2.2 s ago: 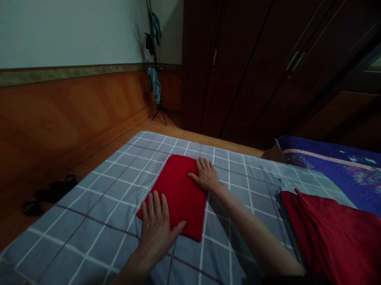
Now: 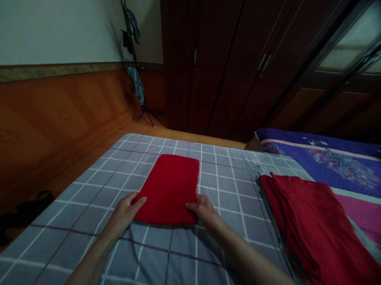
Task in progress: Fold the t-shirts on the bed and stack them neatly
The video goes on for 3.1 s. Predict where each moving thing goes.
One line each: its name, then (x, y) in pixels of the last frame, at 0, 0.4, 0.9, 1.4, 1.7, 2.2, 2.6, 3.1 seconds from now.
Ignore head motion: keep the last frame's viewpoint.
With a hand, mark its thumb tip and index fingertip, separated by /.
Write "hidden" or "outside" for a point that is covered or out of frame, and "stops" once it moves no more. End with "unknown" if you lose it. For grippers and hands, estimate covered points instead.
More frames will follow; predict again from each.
folded red t-shirt: (170, 188) (174, 173) outside outside (341, 238) (341, 242) stops
left hand: (149, 197)/(148, 197) (150, 171)/(157, 171) unknown
right hand: (184, 205)/(182, 200) (197, 169)/(196, 168) outside outside outside/(370, 258) outside (338, 225)/(343, 211) (320, 226)/(327, 210)

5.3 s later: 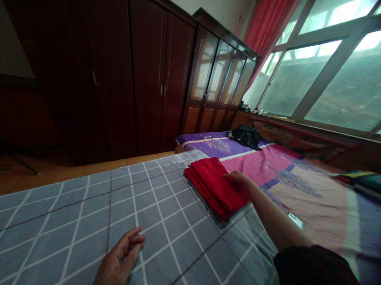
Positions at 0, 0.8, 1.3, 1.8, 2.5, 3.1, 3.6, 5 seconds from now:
folded red t-shirt: hidden (219, 184) (220, 183) (194, 184) outside outside stops
stack of folded red and striped t-shirts: hidden (214, 200) (212, 200) (193, 191) outside outside stops
left hand: (140, 242)/(141, 230) (140, 242)/(140, 231) (139, 242)/(142, 229) (116, 243)/(125, 210) outside outside outside unknown

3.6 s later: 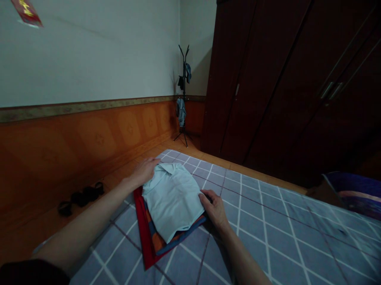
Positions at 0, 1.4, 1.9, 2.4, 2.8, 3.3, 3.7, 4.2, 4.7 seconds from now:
pale mint t-shirt: (173, 199) hidden hidden (130, 223) (145, 208) (139, 214) (125, 232) (95, 208) (60, 180)
navy t-shirt: (197, 223) (197, 223) (197, 223) (197, 223) (192, 209) (203, 211) (270, 259) (152, 243) (95, 235)
right hand: (200, 194)/(197, 192) (209, 191)/(201, 195) unknown

